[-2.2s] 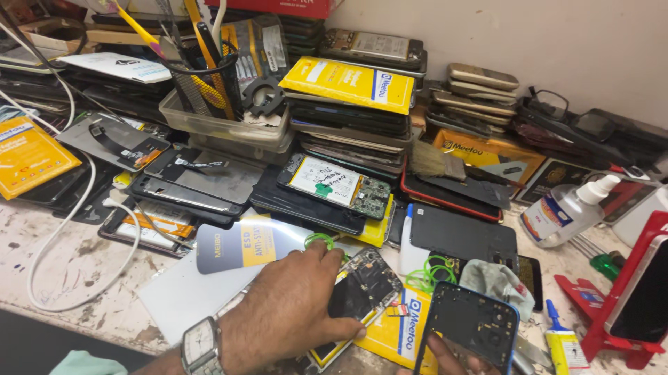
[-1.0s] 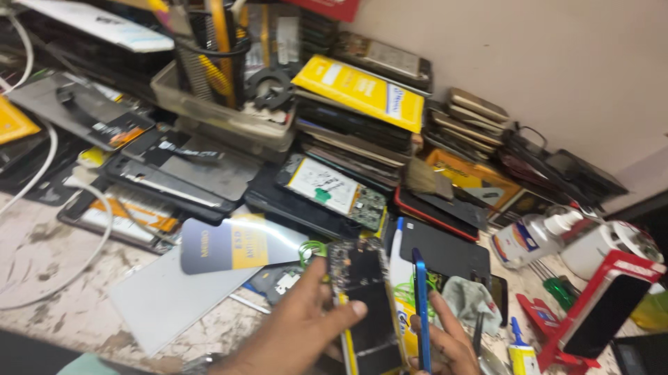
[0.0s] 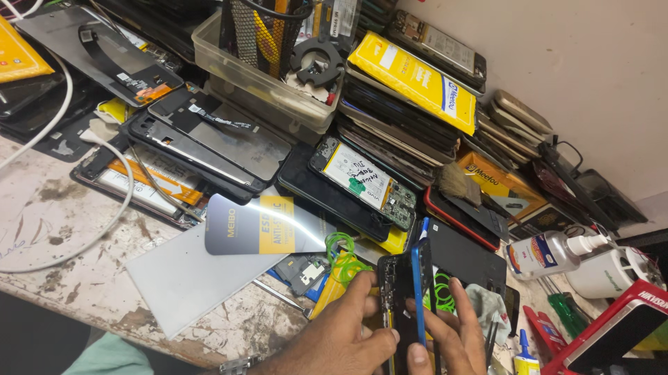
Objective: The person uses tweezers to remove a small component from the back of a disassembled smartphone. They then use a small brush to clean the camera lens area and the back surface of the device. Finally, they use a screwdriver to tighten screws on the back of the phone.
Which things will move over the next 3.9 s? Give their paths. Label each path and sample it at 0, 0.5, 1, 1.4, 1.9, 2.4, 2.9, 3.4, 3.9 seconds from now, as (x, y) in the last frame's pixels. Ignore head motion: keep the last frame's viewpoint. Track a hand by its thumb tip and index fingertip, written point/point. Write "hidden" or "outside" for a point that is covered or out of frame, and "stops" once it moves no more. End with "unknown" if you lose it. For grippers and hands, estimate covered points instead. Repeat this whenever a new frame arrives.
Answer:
blue phone back frame: (421, 310) (410, 312) (410, 311) (413, 311) (418, 309) (409, 311) (403, 308) (398, 306) (396, 303)
left hand: (390, 336)/(380, 277) (387, 337)/(389, 283) (388, 339)/(388, 281) (386, 349)/(378, 285) (393, 340)/(383, 277) (388, 330)/(385, 275) (376, 313)/(380, 257) (368, 310)/(368, 255) (365, 310)/(370, 260)
right hand: (418, 340)/(419, 309) (405, 340)/(406, 310) (407, 338)/(410, 309) (410, 344)/(413, 317) (417, 339)/(421, 309) (405, 344)/(436, 314) (373, 344)/(433, 305) (375, 347)/(392, 324) (369, 345)/(401, 314)

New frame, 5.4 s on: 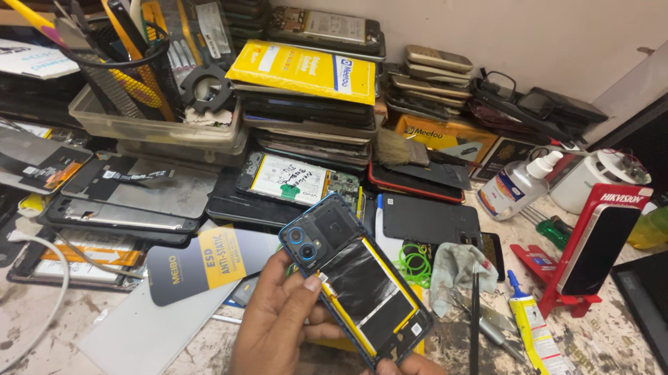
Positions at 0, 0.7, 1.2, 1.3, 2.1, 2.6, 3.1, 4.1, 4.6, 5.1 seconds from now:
opened smartphone body with yellow-edged battery: (357, 284) (355, 295) (361, 314) (361, 315) (383, 337) (384, 328) (384, 321) (449, 298) (473, 307) (473, 313)
blue phone back frame: (353, 278) (352, 288) (359, 305) (359, 305) (384, 327) (385, 320) (384, 312) (440, 292) (484, 314) (481, 317)
left hand: (309, 283)/(307, 238) (313, 288)/(317, 246) (322, 307)/(332, 263) (322, 307)/(329, 263) (352, 328)/(372, 290) (353, 287)/(364, 287) (372, 249)/(363, 275) (422, 344)/(416, 319) (436, 353)/(432, 334) (438, 340)/(422, 341)
right hand: (386, 355)/(378, 346) (418, 325)/(404, 322) (398, 324)/(397, 328) (401, 318)/(397, 313) (427, 275)/(413, 275) (428, 266)/(416, 268) (432, 258)/(419, 261) (491, 252)/(465, 259) (508, 263)/(483, 259) (508, 266)/(481, 262)

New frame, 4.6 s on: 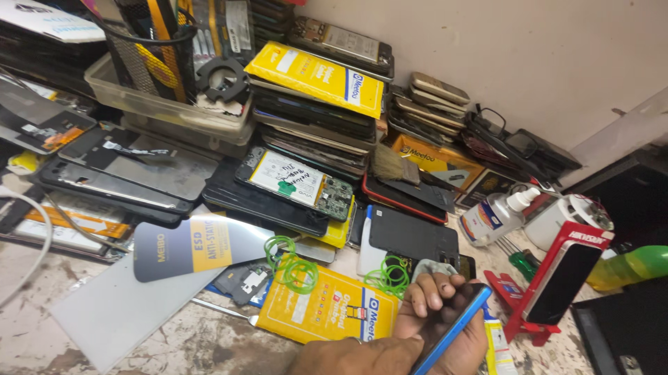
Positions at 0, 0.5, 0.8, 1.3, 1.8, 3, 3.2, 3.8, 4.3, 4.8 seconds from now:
opened smartphone body with yellow-edged battery: (444, 325) (443, 331) (395, 325) (367, 310) (354, 286) (345, 290) (342, 299) (353, 320) (318, 292) (325, 322)
blue phone back frame: (453, 332) (450, 335) (394, 315) (369, 303) (356, 278) (346, 281) (342, 291) (355, 312) (321, 286) (329, 314)
gray precision screwdriver: (462, 349) (462, 349) (462, 349) (462, 349) (462, 349) (462, 349) (462, 350) (459, 352) (458, 354) (494, 366)
left hand: (404, 366)/(402, 346) (407, 353)/(391, 353) (379, 322)/(372, 315) (341, 292)/(355, 302) (326, 267)/(348, 283) (315, 214)/(337, 236) (318, 220)/(337, 246) (343, 261)/(367, 275) (326, 253)/(338, 239) (334, 288)/(340, 264)
right hand: (481, 287)/(458, 280) (480, 289)/(456, 283) (456, 277)/(438, 266) (425, 279)/(408, 263) (385, 319)/(373, 314) unknown

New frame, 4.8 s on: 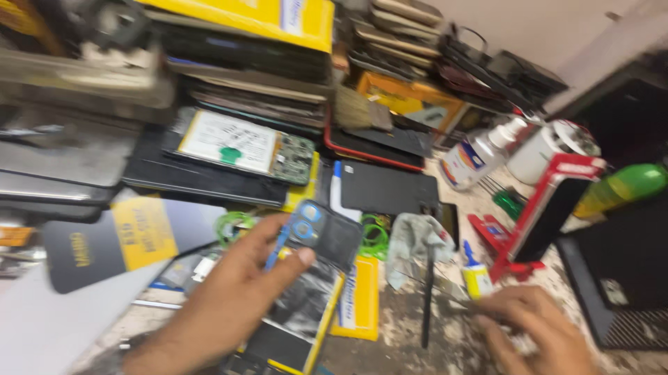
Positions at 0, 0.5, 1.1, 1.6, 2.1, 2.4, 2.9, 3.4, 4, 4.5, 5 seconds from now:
opened smartphone body with yellow-edged battery: (303, 294) (322, 309) (323, 309) (322, 311) (320, 305) (312, 305) (314, 309) (314, 306) (323, 302) stops
blue phone back frame: (306, 285) (326, 302) (326, 301) (326, 303) (324, 297) (317, 298) (318, 302) (318, 299) (326, 294) stops
gray precision screwdriver: (480, 306) (420, 289) (388, 272) (379, 267) (384, 260) (379, 261) (381, 258) (367, 261) (379, 251) (366, 252) (384, 237)
left hand: (307, 258)/(313, 230) (320, 290)/(317, 244) (322, 293)/(322, 245) (321, 298)/(320, 241) (319, 290)/(317, 243) (314, 291)/(311, 246) (315, 291)/(309, 243) (314, 288)/(307, 242) (317, 290)/(309, 241) stops
right hand: (482, 320)/(478, 302) (430, 305)/(434, 296) (397, 294)/(393, 274) (390, 281)/(386, 249) (391, 279)/(385, 249) (386, 276)/(388, 240) (383, 273)/(382, 237) (375, 284)/(375, 251) (380, 265)/(397, 251) (362, 269)/(368, 230) (364, 250)/(376, 222)

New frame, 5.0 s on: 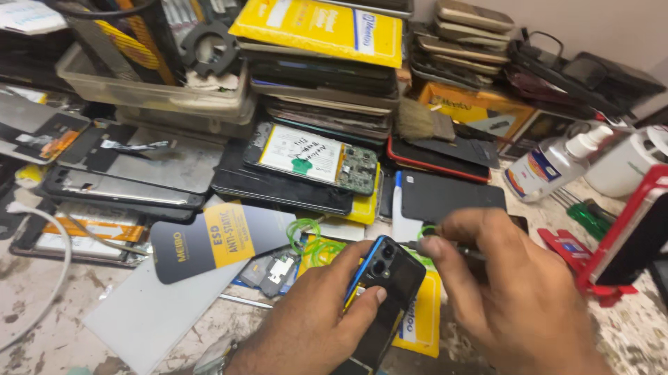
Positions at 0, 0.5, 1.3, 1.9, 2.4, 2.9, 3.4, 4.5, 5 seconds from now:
gray precision screwdriver: (454, 249) (437, 252) (432, 250) (427, 265) (418, 264) (433, 258) (431, 269) (430, 257) (424, 262)
left hand: (375, 295)/(371, 245) (375, 297)/(371, 248) (376, 288)/(371, 239) (376, 288)/(371, 243) (375, 288)/(372, 245) (376, 289)/(370, 240) (375, 289)/(371, 239) (377, 288)/(370, 240) (377, 280)/(370, 236)
right hand: (428, 261)/(442, 233) (431, 263)/(444, 224) (424, 253)/(442, 223) (432, 273)/(460, 257) (423, 282)/(440, 274) (420, 260)/(439, 227) (409, 278)/(421, 242) (404, 269)/(414, 229) (414, 276)/(430, 251)

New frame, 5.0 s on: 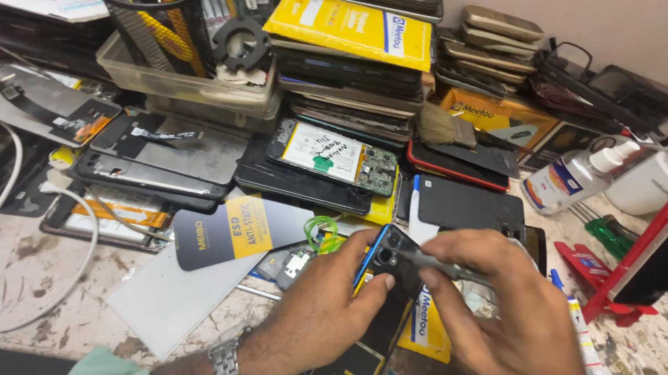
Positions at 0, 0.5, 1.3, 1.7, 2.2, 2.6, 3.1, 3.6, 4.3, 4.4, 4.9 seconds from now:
opened smartphone body with yellow-edged battery: (387, 304) (388, 303) (381, 311) (376, 300) (370, 284) (370, 287) (372, 284) (369, 278) (331, 295) stops
blue phone back frame: (391, 296) (392, 295) (383, 303) (379, 291) (372, 277) (371, 279) (374, 276) (371, 271) (331, 287) (334, 292) (335, 291)
gray precision screwdriver: (440, 267) (433, 287) (428, 273) (417, 265) (402, 237) (390, 249) (392, 233) (402, 237) hidden hidden hidden
small SIM card tray: hidden hidden hidden hidden hidden hidden hidden (406, 302) (404, 294) (402, 292) (424, 282)
left hand: (390, 282)/(384, 238) (388, 282)/(382, 242) (389, 276)/(384, 242) (382, 257)/(375, 218) (373, 243)/(363, 203) (370, 246)/(363, 203) (366, 246)/(355, 204) (364, 243)/(355, 198) (318, 254)/(315, 224) (324, 258)/(321, 226) (328, 259)/(325, 225)
right hand: (429, 280)/(448, 256) (426, 300)/(450, 280) (402, 292)/(401, 252) (409, 272)/(417, 237) (395, 254)/(396, 230) (362, 261)/(366, 209) (389, 255)/(385, 217) (405, 249)/(416, 206) (413, 308)/(416, 288) (413, 308)/(416, 289) (411, 292)/(411, 278)

